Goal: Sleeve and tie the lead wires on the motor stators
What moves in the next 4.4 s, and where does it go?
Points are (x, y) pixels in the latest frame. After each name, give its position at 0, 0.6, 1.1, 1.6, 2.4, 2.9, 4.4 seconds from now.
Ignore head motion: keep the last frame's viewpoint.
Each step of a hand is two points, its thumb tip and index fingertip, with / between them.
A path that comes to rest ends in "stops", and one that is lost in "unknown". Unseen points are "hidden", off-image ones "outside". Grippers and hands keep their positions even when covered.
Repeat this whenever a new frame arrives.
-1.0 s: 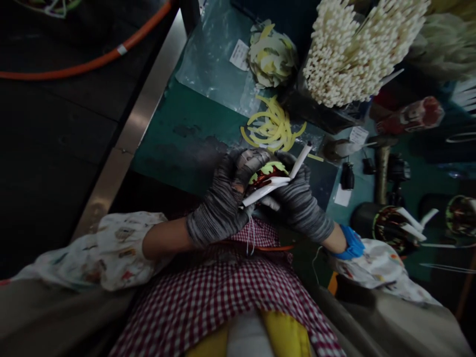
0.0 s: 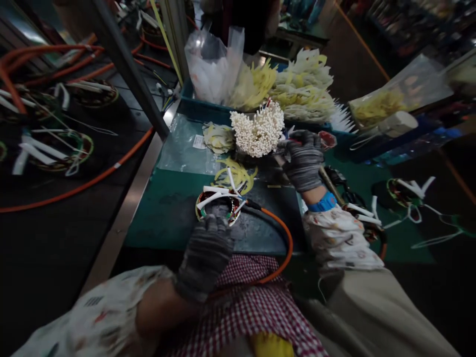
white cable tie: hidden (287, 141) (258, 229) (242, 235) (233, 227) (230, 218) hidden
right hand: (273, 155)/(277, 144) (285, 145)/(288, 149) (274, 225)/(264, 228) (255, 250)/(247, 250) (226, 217)/(223, 216) (230, 234)/(229, 231) (226, 193)/(220, 169)

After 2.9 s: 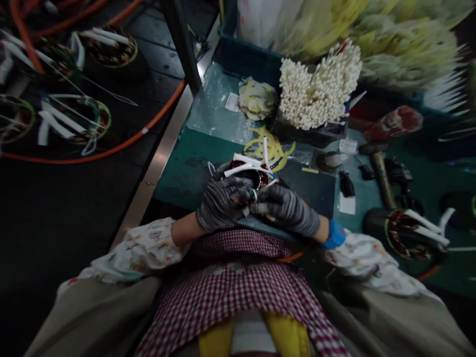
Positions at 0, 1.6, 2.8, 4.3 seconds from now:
motor stator with white sleeves and orange cable: (249, 181) (239, 184) (240, 174) (239, 172)
left hand: (254, 203)/(252, 198) (225, 196)/(237, 188) (235, 194)/(236, 189) (235, 197)/(238, 186)
right hand: (252, 212)/(250, 208) (253, 169)/(253, 139) unknown

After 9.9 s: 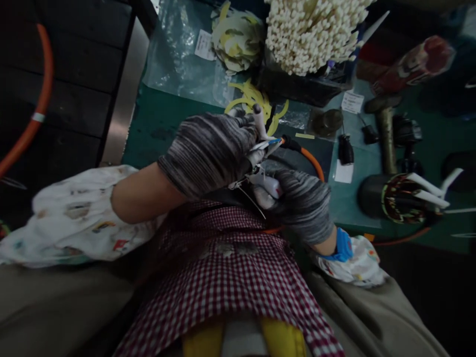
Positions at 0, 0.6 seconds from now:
motor stator with white sleeves and orange cable: (242, 159) (253, 150)
small glue bottle with nozzle: (265, 183) (273, 164)
left hand: (253, 149)/(249, 130) (280, 125)/(261, 119)
right hand: (256, 185)/(252, 174) (260, 163)/(261, 158)

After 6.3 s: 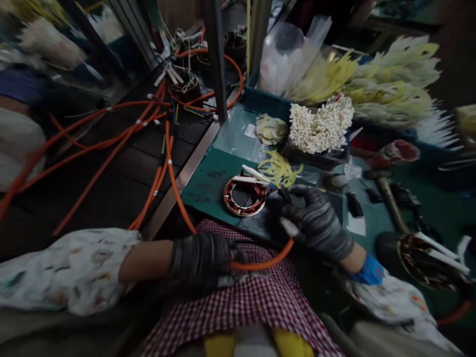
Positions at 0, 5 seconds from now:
motor stator with white sleeves and orange cable: (245, 195) (258, 204)
right hand: (276, 220)/(275, 212) (283, 201)/(277, 199)

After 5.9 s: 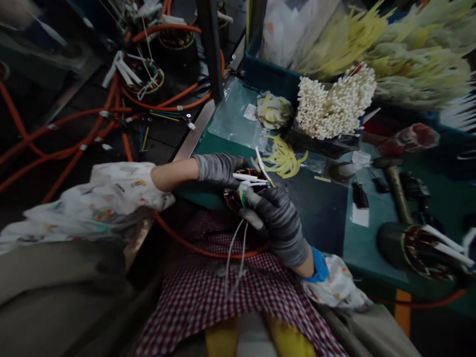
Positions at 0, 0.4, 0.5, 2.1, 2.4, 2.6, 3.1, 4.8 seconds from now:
motor stator with white sleeves and orange cable: (244, 191) (245, 201) (244, 202) (253, 209) (256, 209) (257, 208) (262, 210) (250, 188)
left hand: (247, 189)/(249, 173) (253, 201)/(247, 179) (251, 208)/(243, 183) (243, 241)/(239, 187) (245, 249)/(249, 193) (244, 246)/(252, 194) (257, 223)/(256, 188) (240, 212)/(252, 206)
right hand: (240, 205)/(235, 192) (233, 214)/(229, 210) (235, 218)/(228, 215) (253, 215)/(262, 193) (249, 232)/(254, 219) (250, 233)/(252, 221) unknown

